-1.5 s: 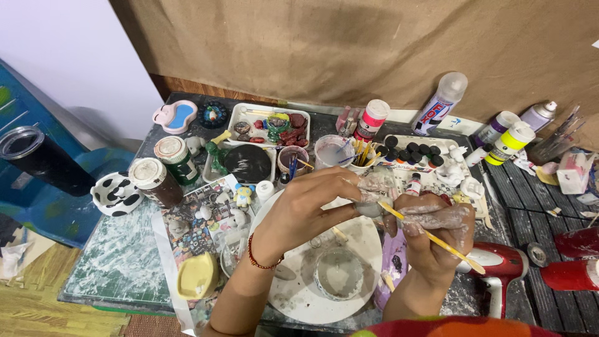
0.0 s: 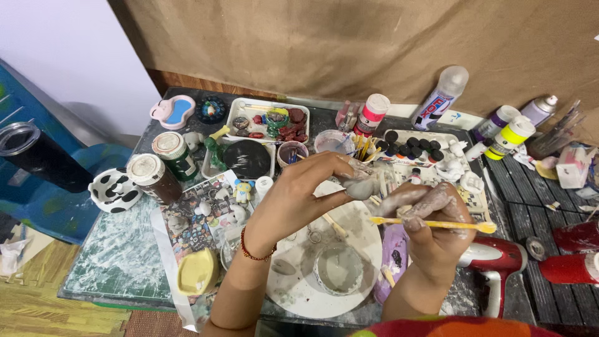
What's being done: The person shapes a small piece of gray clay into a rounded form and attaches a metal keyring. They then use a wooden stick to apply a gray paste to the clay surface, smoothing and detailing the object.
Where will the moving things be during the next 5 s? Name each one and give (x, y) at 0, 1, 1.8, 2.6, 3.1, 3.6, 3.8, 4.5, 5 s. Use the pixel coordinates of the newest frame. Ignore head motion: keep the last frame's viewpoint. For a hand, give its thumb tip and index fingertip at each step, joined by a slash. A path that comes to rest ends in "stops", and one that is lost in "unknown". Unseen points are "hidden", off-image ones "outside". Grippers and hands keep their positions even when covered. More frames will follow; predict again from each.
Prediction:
gray clay piece with metal keyring: (362, 187) (372, 214) (373, 206) (387, 201) (396, 209) (383, 198) (385, 203) (371, 200) (373, 200)
yellow wooden sculpting stick: (432, 224) (400, 254) (400, 251) (415, 211) (436, 215) (496, 201) (472, 223) (443, 234) (448, 233)
left hand: (352, 199)/(349, 175) (360, 225)/(378, 195) (368, 219)/(375, 185) (386, 218)/(379, 182) (372, 231)/(386, 188) (369, 218)/(371, 180) (363, 220)/(374, 183) (349, 214)/(364, 179) (350, 214)/(366, 179)
right hand: (407, 218)/(417, 219) (383, 253)/(383, 250) (386, 251)/(387, 249) (392, 201)/(390, 186) (424, 212)/(400, 194) (541, 200)/(466, 187) (496, 224)/(459, 211) (415, 219)/(435, 213) (417, 221)/(436, 213)

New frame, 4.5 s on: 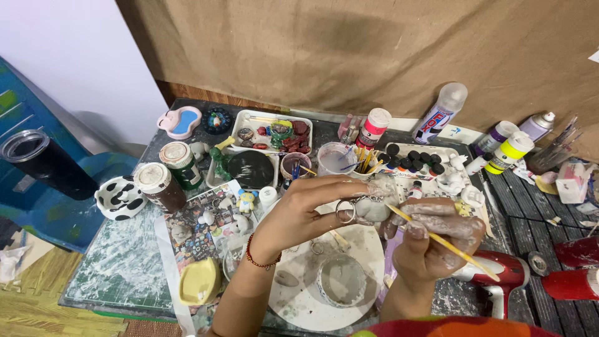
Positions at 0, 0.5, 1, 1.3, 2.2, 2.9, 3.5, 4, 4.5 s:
yellow wooden sculpting stick: (443, 242) (447, 241) (445, 248) (443, 250) (434, 248) (436, 258) (434, 254) (439, 254) (430, 257)
right hand: (415, 227)/(435, 222) (417, 229)/(435, 222) (410, 237)/(431, 229) (410, 238)/(428, 228) (398, 238)/(416, 229) (402, 242)/(419, 235) (400, 238)/(417, 232) (406, 233)/(428, 225) (394, 231)/(412, 228)

